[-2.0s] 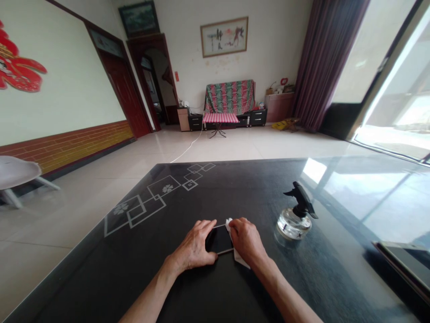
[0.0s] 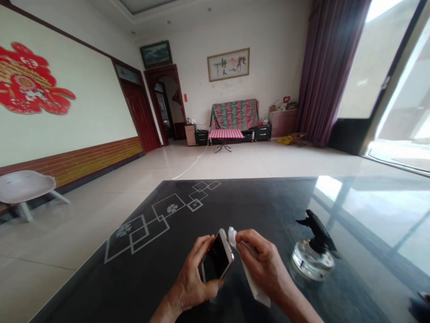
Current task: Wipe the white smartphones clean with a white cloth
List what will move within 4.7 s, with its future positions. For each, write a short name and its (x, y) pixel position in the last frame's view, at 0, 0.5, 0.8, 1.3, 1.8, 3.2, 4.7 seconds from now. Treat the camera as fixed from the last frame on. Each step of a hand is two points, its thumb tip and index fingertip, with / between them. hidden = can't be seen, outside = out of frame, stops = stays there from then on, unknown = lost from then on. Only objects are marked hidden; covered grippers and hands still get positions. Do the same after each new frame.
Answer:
white smartphone: (216, 257) (226, 265) (228, 269) (229, 266) (225, 265) hidden (224, 259)
white cloth: (250, 275) (260, 275) (262, 276) (267, 281) (268, 284) (256, 272) (255, 268)
left hand: (213, 280)/(216, 237) (217, 290)/(224, 243) (216, 292)/(227, 245) (219, 289)/(230, 245) (213, 286)/(226, 243) unknown
right hand: (239, 241)/(235, 243) (248, 246)/(240, 247) (250, 249)/(242, 249) (257, 255)/(246, 251) (258, 260)/(249, 261) (247, 250)/(241, 252) (248, 246)/(238, 243)

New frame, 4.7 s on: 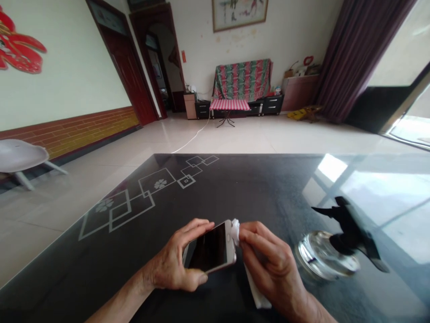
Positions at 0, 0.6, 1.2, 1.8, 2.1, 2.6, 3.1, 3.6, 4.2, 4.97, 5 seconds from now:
white smartphone: (210, 249) (211, 248) (212, 243) (208, 244) (207, 244) (208, 239) (207, 235) (213, 240) (208, 238) (208, 232) (208, 233)
left hand: (197, 275)/(214, 226) (197, 275)/(216, 227) (200, 270)/(215, 223) (194, 268)/(213, 223) (194, 268)/(213, 223) (196, 259)/(209, 217) (198, 250)/(206, 213) (202, 253)/(212, 218) (199, 253)/(207, 216) stops
right hand: (244, 241)/(230, 237) (245, 241)/(233, 240) (243, 239)/(234, 240) (247, 244)/(240, 250) (247, 249)/(235, 256) (242, 244)/(234, 247) (239, 242)/(235, 251) (243, 234)/(237, 240) (244, 235)/(238, 241) (243, 241)/(238, 249) (243, 240)/(238, 248)

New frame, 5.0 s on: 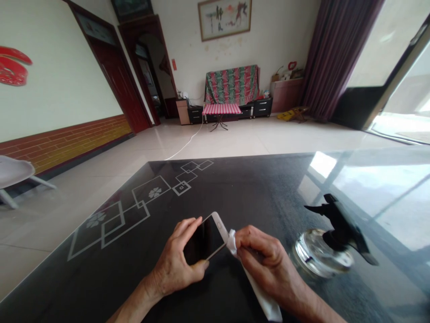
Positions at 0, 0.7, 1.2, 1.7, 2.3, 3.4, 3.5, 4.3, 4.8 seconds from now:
white smartphone: (205, 240) (211, 242) (196, 245) (199, 252) (197, 261) (188, 257) (187, 257) (185, 256) (193, 260)
white cloth: (256, 284) (234, 244) (222, 264) (227, 246) (230, 249) (221, 243) (218, 242) (199, 279) (208, 252)
left hand: (198, 259)/(204, 219) (205, 262)/(208, 219) (202, 246)/(199, 214) (205, 244)/(202, 224) (203, 249)/(204, 229) (192, 243)/(200, 242) (191, 242)/(199, 240) (187, 240)/(195, 239) (195, 243)/(199, 236)
right hand: (240, 245)/(235, 253) (231, 214)/(225, 207) (218, 228)/(213, 224) (221, 220)/(220, 217) (218, 223)/(218, 222) (209, 216)/(211, 216) (208, 215)/(208, 215) (197, 246)/(193, 247) (207, 223)/(203, 222)

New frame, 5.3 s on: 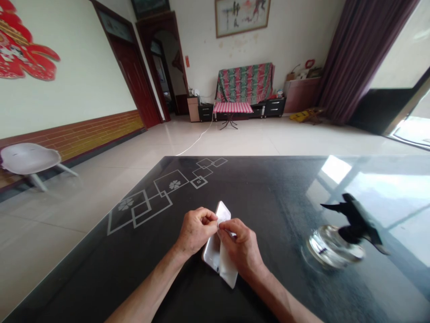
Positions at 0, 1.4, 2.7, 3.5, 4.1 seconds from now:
white smartphone: (216, 239) (212, 234) (215, 236) (215, 230) (222, 230)
white cloth: (227, 258) (225, 283) (235, 233) (220, 270) (241, 270)
left hand: (213, 224)/(217, 222) (208, 220)/(212, 218) (209, 222)/(213, 221) (209, 219)/(211, 219) (218, 216)/(223, 216)
right hand: (222, 229)/(217, 230) (213, 252)/(212, 266) (232, 209)/(230, 221) (214, 261)/(205, 268) (231, 237)/(226, 241)

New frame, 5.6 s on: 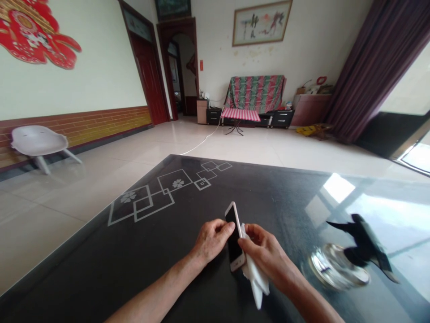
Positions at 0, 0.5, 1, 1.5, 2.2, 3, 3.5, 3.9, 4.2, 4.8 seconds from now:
white smartphone: (234, 237) (235, 243) (234, 248) (233, 249) (233, 249) (233, 249) (233, 249) (233, 249) (233, 248) (239, 241)
white cloth: (254, 274) (263, 282) (275, 268) (252, 244) (240, 258) (255, 315) outside outside outside outside
left hand: (233, 223)/(231, 234) (219, 232)/(227, 226) (217, 233)/(228, 228) (221, 227)/(228, 227) (235, 246)/(236, 243) (243, 309)/(265, 319) (241, 314)/outside outside (212, 262)/(226, 253) (233, 242)/(232, 254)
right hand: (240, 239)/(238, 236) (249, 248)/(243, 243) (268, 243)/(255, 235) (251, 227)/(247, 220) (244, 253)/(237, 239) (266, 312)/(255, 285) outside/(259, 320) (270, 304)/(255, 290) (255, 276)/(244, 265) (231, 266)/(250, 248)

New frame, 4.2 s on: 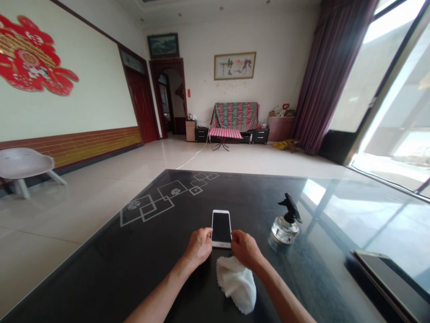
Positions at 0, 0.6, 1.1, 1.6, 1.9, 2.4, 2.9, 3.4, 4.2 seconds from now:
white smartphone: (221, 228) (225, 224) (241, 223) (356, 282) (413, 279) (405, 285) (405, 290) (411, 293) (408, 299)
gold-edged white smartphone: (394, 284) (394, 284) (394, 284) (394, 284) (394, 284) (394, 284) (394, 284) (394, 284) (410, 313)
left hand: (207, 239)/(216, 232) (221, 226)/(221, 234) (239, 236)/(235, 248) (351, 306)/(355, 322) (351, 310)/(355, 306) (337, 303)/(345, 301) (369, 297)/(367, 290) (402, 291)/(393, 290) (383, 294)/(383, 296)
right hand: (236, 243)/(229, 239) (220, 238)/(233, 229) (238, 250)/(251, 230) unknown

